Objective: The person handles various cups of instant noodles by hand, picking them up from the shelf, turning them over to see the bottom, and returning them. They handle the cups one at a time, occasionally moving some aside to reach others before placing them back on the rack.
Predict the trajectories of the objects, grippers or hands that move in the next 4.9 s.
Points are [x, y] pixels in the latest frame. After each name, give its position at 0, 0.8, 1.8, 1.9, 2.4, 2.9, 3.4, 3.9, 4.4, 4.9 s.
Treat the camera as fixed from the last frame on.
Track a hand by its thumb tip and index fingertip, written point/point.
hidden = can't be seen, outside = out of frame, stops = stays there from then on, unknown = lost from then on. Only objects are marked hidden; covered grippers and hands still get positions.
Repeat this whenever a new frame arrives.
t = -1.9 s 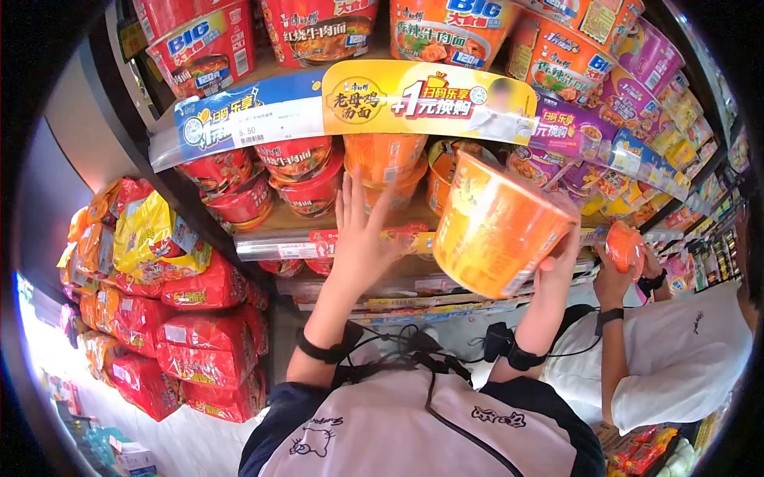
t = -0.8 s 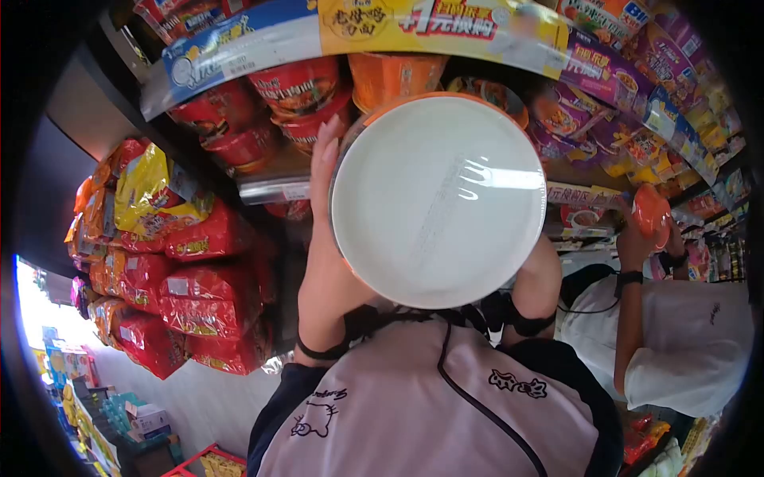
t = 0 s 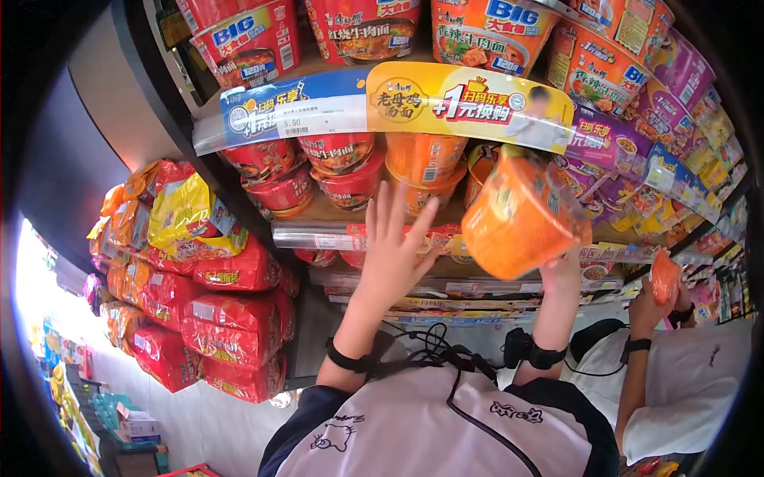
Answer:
orange instant noodle cup: [523, 218] [510, 165] stops
orange instant noodle cup: [425, 156] [427, 158] [460, 267] [467, 262] [459, 247] [425, 204] [427, 155] stops
red instant noodle cup: [338, 153] [338, 153] [338, 153] [338, 153] [338, 153] [338, 153] [338, 153] [331, 154] [310, 248] [401, 262]
left hand: [434, 248]/[436, 198] [440, 176]/[372, 129] [369, 359]/[338, 241] [387, 374]/[340, 246] [436, 329]/[389, 246] [378, 288]/[329, 218] [344, 206]/[294, 171] [353, 166]/[284, 139] [301, 292]/[271, 250] [318, 335]/[307, 242]
right hand: [550, 262]/[555, 198] [511, 164]/[545, 142] [524, 252]/[501, 248] [516, 258]/[492, 257] [482, 299]/[504, 209] [426, 251]/[455, 187] [419, 159]/[457, 124] [419, 161]/[455, 129] [424, 166]/[477, 137] [443, 293]/[446, 246]

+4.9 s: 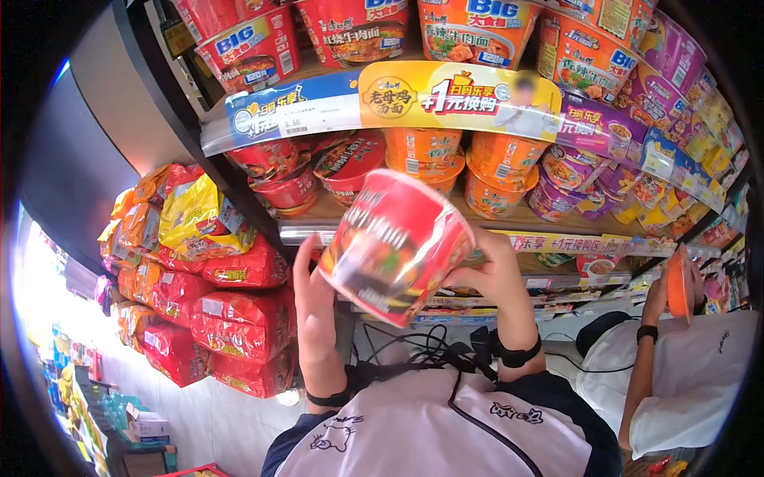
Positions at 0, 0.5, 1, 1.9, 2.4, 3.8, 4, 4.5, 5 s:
orange instant noodle cup: [424, 150] [424, 150] [424, 150] [424, 150] [424, 150] [418, 243] [468, 229] [468, 237] [442, 222]
red instant noodle cup: [394, 248] [440, 259] [459, 241] [310, 176] [335, 148] [341, 149] stops
left hand: [314, 316]/[308, 233] [368, 397]/[279, 276] [452, 340]/[377, 244] [345, 205]/[289, 176] [357, 150]/[286, 136] [373, 306]/[356, 214] [371, 353]/[360, 223] [396, 336]/[361, 208] [439, 294]/[411, 225]
right hand: [438, 281]/[440, 234] [477, 264]/[467, 238] [492, 286]/[512, 184] [428, 216]/[421, 216] [426, 216]/[420, 217] [463, 301]/[472, 211] [493, 270]/[495, 217] [503, 297]/[499, 223] [466, 277]/[501, 183]

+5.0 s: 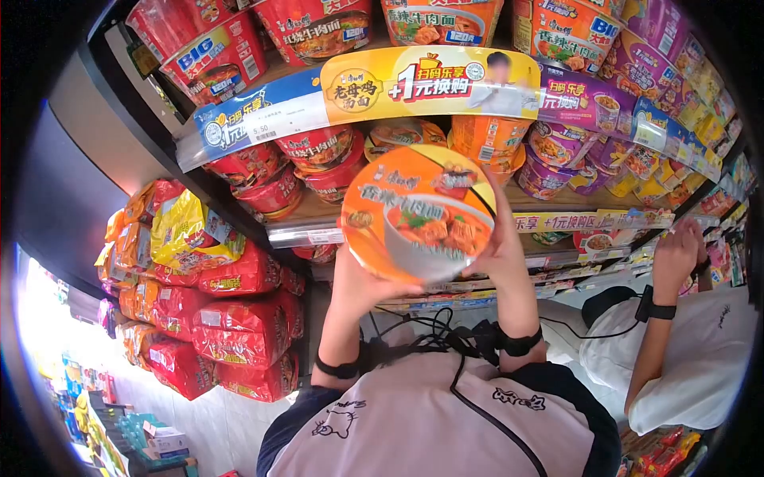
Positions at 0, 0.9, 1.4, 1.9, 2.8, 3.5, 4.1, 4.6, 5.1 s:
orange instant noodle cup: [488, 138] [488, 138] [488, 138] [515, 178] [514, 280] [496, 142] [489, 140] stops
orange instant noodle cup: [419, 216] [405, 136] [402, 135] [405, 136] [405, 136] [404, 139] [385, 168] [403, 229] [431, 240]
left hand: [426, 289]/[392, 220] [425, 148]/[357, 122] [424, 146]/[352, 124] [409, 184]/[383, 149] [454, 233]/[421, 185] [425, 163]/[357, 124] [394, 213]/[341, 172] [309, 325]/[320, 226] [364, 347]/[345, 232]
right hand: [452, 269]/[484, 167] [452, 205]/[445, 225] [512, 141]/[547, 123] [531, 213]/[564, 163] [571, 210]/[538, 190] [489, 143]/[538, 107] [485, 143]/[541, 121] [449, 255]/[452, 225] [472, 228]/[460, 202]

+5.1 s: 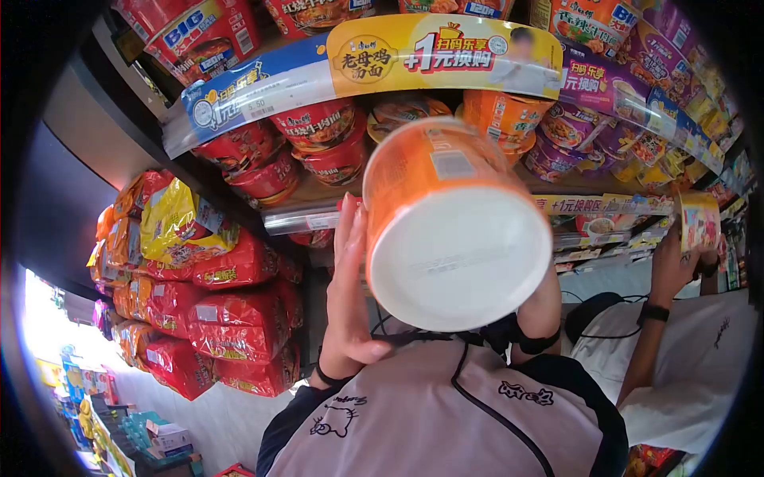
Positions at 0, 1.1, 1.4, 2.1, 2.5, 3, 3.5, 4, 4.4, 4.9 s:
orange instant noodle cup: [451, 224] [410, 112] [419, 105] [408, 109] stops
red instant noodle cup: [314, 124] [314, 124] [314, 124] [310, 125] [284, 185] [312, 213] [325, 224] [404, 213] [440, 212] [405, 233]
left hand: [385, 348]/[356, 216] [425, 130]/[362, 93] [436, 120]/[365, 89] [340, 125]/[256, 114] [312, 221]/[249, 196] [323, 247]/[272, 217] [326, 265]/[278, 223] [302, 343]/[275, 223] [327, 360]/[282, 224] [394, 325]/[347, 217]
right hand: [489, 211]/[473, 183] [469, 176]/[459, 186] [469, 176]/[460, 186] [469, 176]/[460, 185] [462, 180]/[456, 182] [390, 169]/[388, 142] [390, 205]/[387, 152] [450, 236]/[451, 184] [467, 225]/[451, 204] [455, 273]/[468, 163]

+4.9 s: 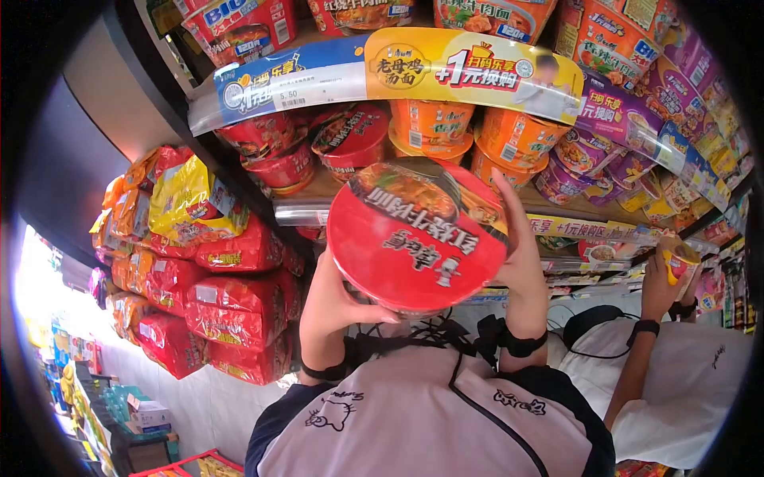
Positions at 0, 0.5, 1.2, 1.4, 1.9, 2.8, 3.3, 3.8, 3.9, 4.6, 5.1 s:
orange instant noodle cup: [431, 124] [431, 124] [431, 124] [431, 124] [435, 124] [429, 208] [445, 208] [456, 261] [454, 245] [435, 126] [432, 127]
red instant noodle cup: [418, 236] [321, 166] [338, 123] stops
left hand: [398, 323]/[363, 215] [355, 211]/[301, 177] [361, 130]/[294, 111] [407, 165]/[358, 124] [446, 146]/[378, 105] [328, 259]/[341, 200] [349, 337]/[336, 205] [418, 339]/[415, 234] [429, 325]/[412, 224] [453, 144]/[385, 103] [424, 172]/[388, 138]
right hand: [461, 279]/[484, 176] [447, 196]/[439, 209] [446, 194]/[439, 208] [446, 194]/[439, 208] [445, 194]/[439, 208] [466, 254]/[469, 220] [477, 242]/[474, 232] [511, 273]/[528, 200] [504, 229]/[517, 178] [468, 186]/[462, 199] [468, 188]/[461, 199]

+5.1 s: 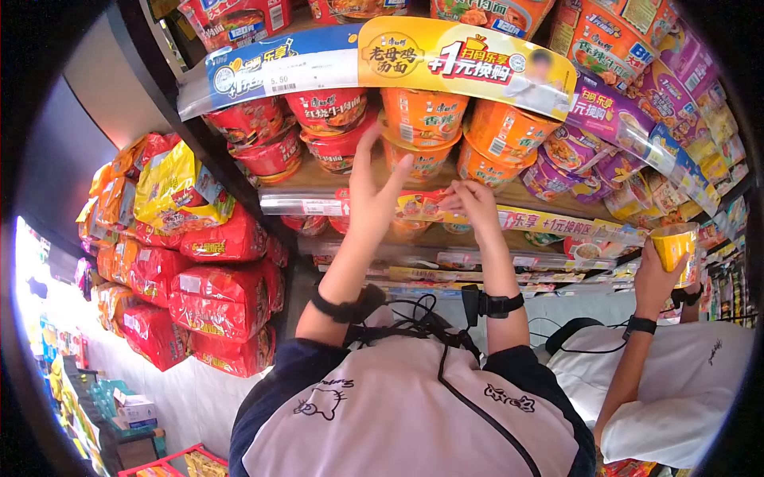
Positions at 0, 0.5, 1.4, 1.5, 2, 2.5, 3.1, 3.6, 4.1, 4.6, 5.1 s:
orange instant noodle cup: [507, 132] [507, 132] [511, 132] [515, 137] [532, 196] [514, 216] [440, 193] [447, 222] [457, 228] [484, 264] [480, 243]
left hand: [411, 161]/[377, 127] [378, 215]/[379, 189] [395, 233]/[397, 206] [400, 234]/[402, 209] [437, 203]/[443, 167] [438, 186]/[438, 147] [444, 272]/[378, 171] [439, 273]/[372, 161] [434, 288]/[400, 201] [428, 287]/[391, 189] [410, 343]/[413, 203]
right hand: [455, 181]/[448, 192] [489, 173]/[479, 165] [504, 133]/[553, 111] [508, 145]/[560, 118] [534, 261]/[588, 184] [531, 275]/[573, 198] [491, 261]/[459, 224] [471, 269]/[460, 227] [593, 255]/[566, 194] [677, 283]/[680, 236] [543, 269]/[548, 207]

